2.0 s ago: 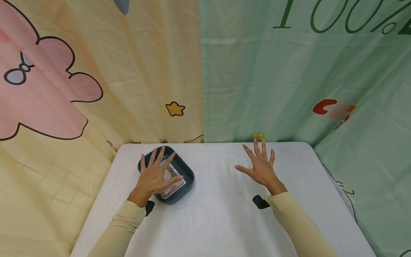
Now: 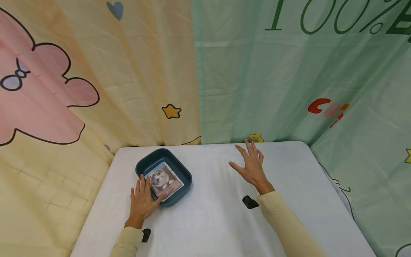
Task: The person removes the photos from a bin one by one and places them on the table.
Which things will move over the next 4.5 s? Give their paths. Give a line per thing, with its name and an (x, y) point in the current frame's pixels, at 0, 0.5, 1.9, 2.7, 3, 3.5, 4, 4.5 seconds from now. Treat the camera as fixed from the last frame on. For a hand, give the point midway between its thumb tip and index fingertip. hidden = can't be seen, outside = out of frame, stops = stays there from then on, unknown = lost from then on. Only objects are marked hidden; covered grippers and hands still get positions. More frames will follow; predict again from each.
dark teal plastic bin: (164, 178) (163, 178) (168, 179) (179, 185) (182, 189) (185, 191) (188, 191) (190, 190)
gray and white cat photo: (164, 182) (164, 182) (168, 183) (177, 189) (180, 192) (183, 195) (186, 195) (188, 193)
left hand: (154, 187) (153, 190) (154, 192) (162, 197) (164, 199) (167, 201) (169, 200) (171, 198)

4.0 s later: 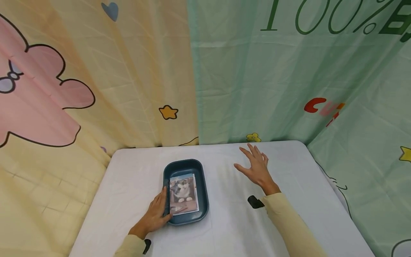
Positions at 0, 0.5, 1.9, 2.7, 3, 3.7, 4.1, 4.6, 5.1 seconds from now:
left hand: (167, 201) (169, 200) (175, 204) stops
right hand: (237, 158) (235, 158) (204, 170) (185, 178) (183, 178) (185, 183) (184, 186) stops

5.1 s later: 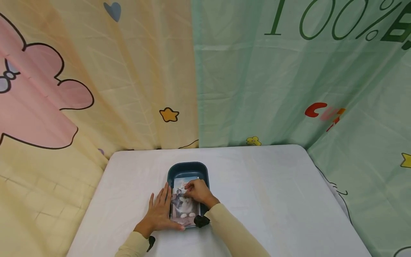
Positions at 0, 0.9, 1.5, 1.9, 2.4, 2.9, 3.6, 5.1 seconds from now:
gray and white cat photo: (184, 207) (188, 202) (201, 191) (214, 176) (227, 173) (224, 177) stops
right hand: (183, 193) (187, 189) (202, 175) (218, 162) (228, 159) (227, 163) (215, 166) (184, 189)

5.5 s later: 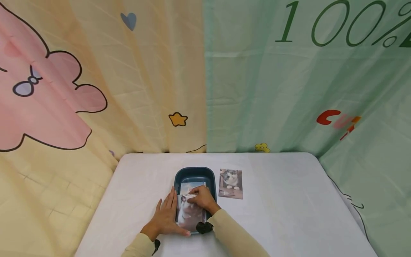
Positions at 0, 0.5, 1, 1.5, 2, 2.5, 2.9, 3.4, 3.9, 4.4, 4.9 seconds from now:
white hamster photo: (190, 212) (190, 211) (193, 210) (204, 198) (221, 182) (243, 173) (258, 176) (257, 182) stops
right hand: (186, 200) (187, 196) (191, 193) (207, 183) (226, 169) (250, 162) (261, 165) (261, 169) (256, 165) (232, 171) (207, 179)

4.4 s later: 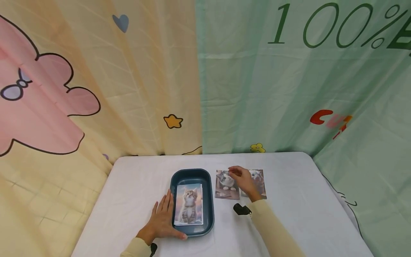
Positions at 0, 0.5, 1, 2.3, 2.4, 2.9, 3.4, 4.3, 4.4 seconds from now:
pastel tabby kitten photo: (189, 204) (189, 204) (189, 204) (188, 210) (188, 212) (188, 213) (189, 213) (193, 209) (195, 207)
right hand: (228, 172) (203, 181) (190, 186) (188, 194) (187, 195) (186, 196) (186, 196) (198, 192) (200, 190)

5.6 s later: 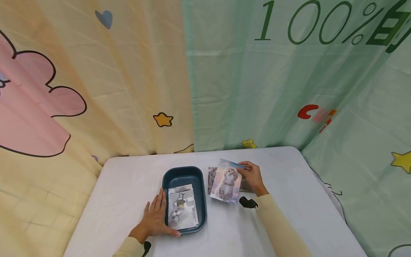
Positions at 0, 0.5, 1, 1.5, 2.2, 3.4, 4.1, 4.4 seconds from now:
pastel tabby kitten photo: (227, 181) (261, 179) (275, 183) stops
right hand: (237, 167) (268, 165) (280, 170) (281, 169) (259, 161) (204, 175) (182, 187) (179, 190)

